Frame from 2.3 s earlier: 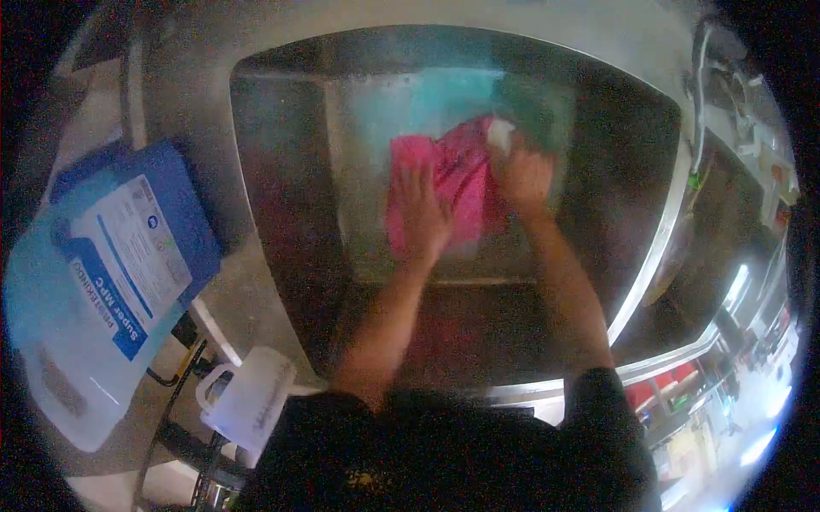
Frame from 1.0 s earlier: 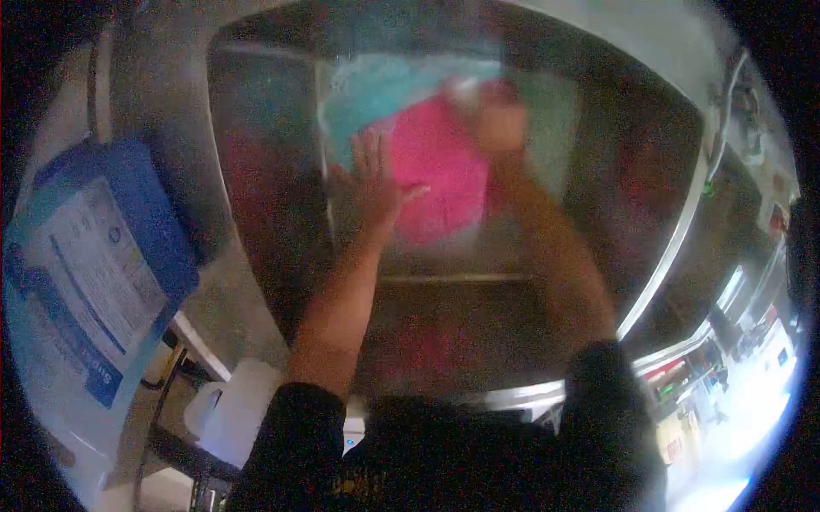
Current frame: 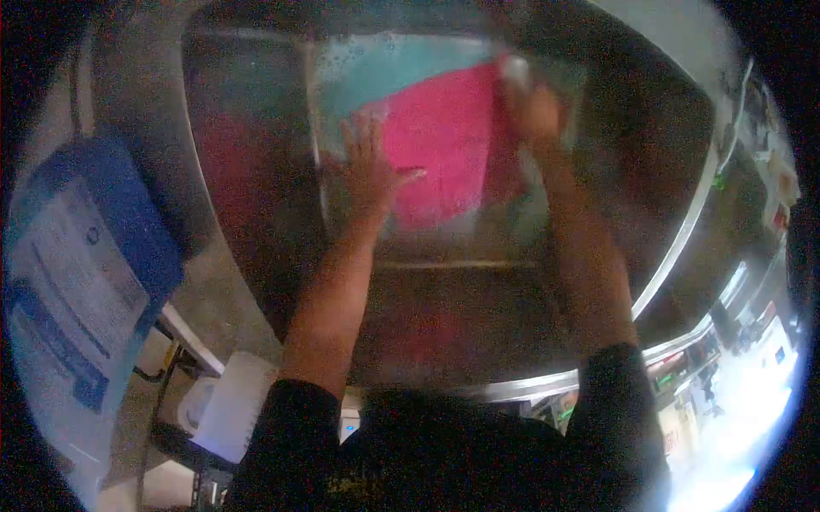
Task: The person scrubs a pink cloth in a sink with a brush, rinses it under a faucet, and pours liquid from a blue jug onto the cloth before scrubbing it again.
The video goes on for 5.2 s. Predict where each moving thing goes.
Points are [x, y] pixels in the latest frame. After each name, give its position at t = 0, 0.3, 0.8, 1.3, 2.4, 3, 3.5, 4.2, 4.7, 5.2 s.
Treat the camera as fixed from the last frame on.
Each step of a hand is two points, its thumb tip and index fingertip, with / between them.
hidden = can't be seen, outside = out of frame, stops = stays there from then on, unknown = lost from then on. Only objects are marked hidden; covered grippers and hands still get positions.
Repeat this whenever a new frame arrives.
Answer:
pink cloth: [439, 145] [438, 147] [450, 144] [437, 117] [443, 115] [453, 107] [455, 109] [437, 132] [538, 378] [492, 498]
white scrub brush: [516, 74] [501, 82] [539, 132] [454, 105] [457, 74] [445, 107] [532, 220] [529, 241] stops
left hand: [425, 175]/[371, 117] [424, 174]/[375, 115] [441, 171]/[392, 109] [414, 132]/[386, 76] [430, 145]/[395, 73] [438, 146]/[395, 72] [430, 124]/[394, 71] [386, 131]/[381, 100] [531, 468]/[571, 454] outside
right hand: [470, 89]/[495, 87] [455, 115]/[479, 96] [512, 146]/[526, 129] [454, 119]/[476, 109] [469, 81]/[495, 79] [484, 105]/[517, 97] [526, 227]/[537, 220] [506, 146]/[507, 132] outside outside

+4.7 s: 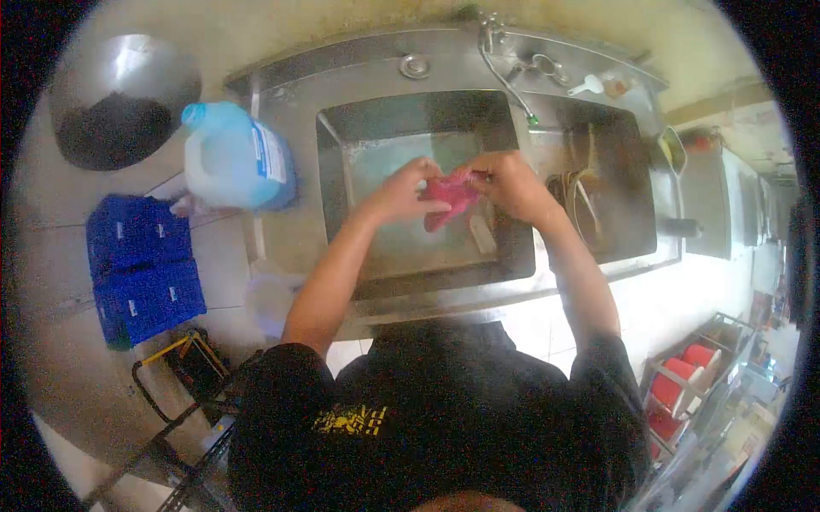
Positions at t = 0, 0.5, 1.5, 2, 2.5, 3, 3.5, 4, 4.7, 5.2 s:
pink cloth: [448, 198] [424, 201] [428, 193] [423, 186] [423, 193] [414, 195] [417, 196] [415, 193] [414, 205] [406, 190]
white scrub brush: [482, 236] [482, 236] [482, 236] [482, 236] [477, 229] [454, 186] [386, 178] [369, 199] [376, 178] [428, 185]
left hand: [447, 203]/[450, 176] [429, 214]/[409, 192] [367, 159]/[365, 161] [379, 235]/[378, 229] [408, 245]/[397, 224] [409, 221]/[383, 215] [406, 219]/[379, 215] [406, 217]/[380, 213] [410, 219]/[379, 217] [411, 200]/[386, 187]
right hand: [469, 182]/[463, 175] [467, 216]/[470, 208] [487, 166]/[493, 167] [464, 221]/[459, 215] [474, 240]/[483, 220] [453, 195]/[461, 187] [397, 195]/[396, 188] [381, 188]/[381, 185] [387, 166]/[391, 157] [426, 194]/[436, 186]

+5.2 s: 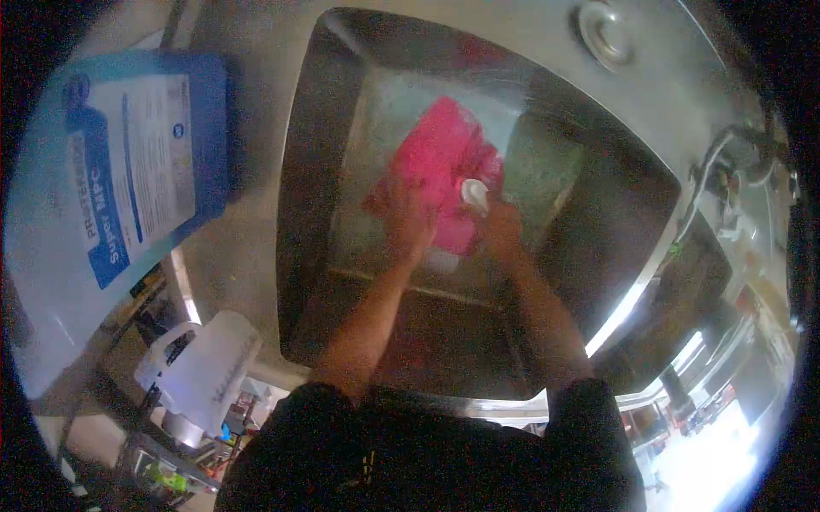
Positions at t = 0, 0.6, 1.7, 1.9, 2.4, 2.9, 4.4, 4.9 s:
pink cloth: [438, 175] [457, 200] [457, 193] [459, 197] [460, 193] [453, 191] [455, 186] [451, 181]
white scrub brush: [475, 196] [520, 179] [536, 149] [433, 156] [543, 164] [522, 183] [434, 142] [496, 229]
left hand: [440, 205]/[410, 168] [442, 196]/[425, 156] [429, 205]/[400, 157] [436, 201]/[408, 153] [432, 202]/[404, 156] [421, 215]/[407, 188] [432, 192]/[417, 134] [441, 201]/[439, 147]
right hand: [465, 211]/[485, 197] [500, 190]/[511, 191] [489, 155]/[507, 155] [459, 163]/[477, 160] [520, 181]/[529, 189] [511, 190]/[528, 194] [469, 145]/[489, 147] [484, 235]/[495, 236]

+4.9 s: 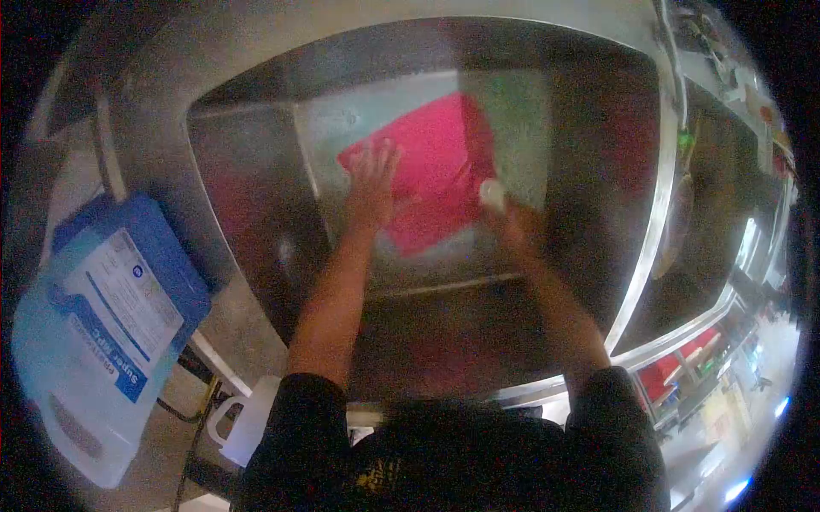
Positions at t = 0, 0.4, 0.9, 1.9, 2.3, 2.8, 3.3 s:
pink cloth: [427, 170] [432, 172] [430, 169] [409, 150] [406, 146] [401, 154] [393, 154]
white scrub brush: [492, 197] [434, 139] [444, 116] [396, 169] [381, 179] [396, 158] [390, 130]
left hand: [422, 196]/[395, 146] [434, 187]/[398, 158] [418, 178]/[393, 136] [393, 182]/[370, 129] [380, 186]/[360, 130] [378, 178]/[340, 124] [379, 170]/[338, 125]
right hand: [482, 209]/[497, 204] [425, 160]/[452, 155] [457, 129]/[472, 128] [392, 183]/[409, 167] [407, 164]/[426, 151] [399, 176]/[421, 164] [393, 153]/[412, 132]

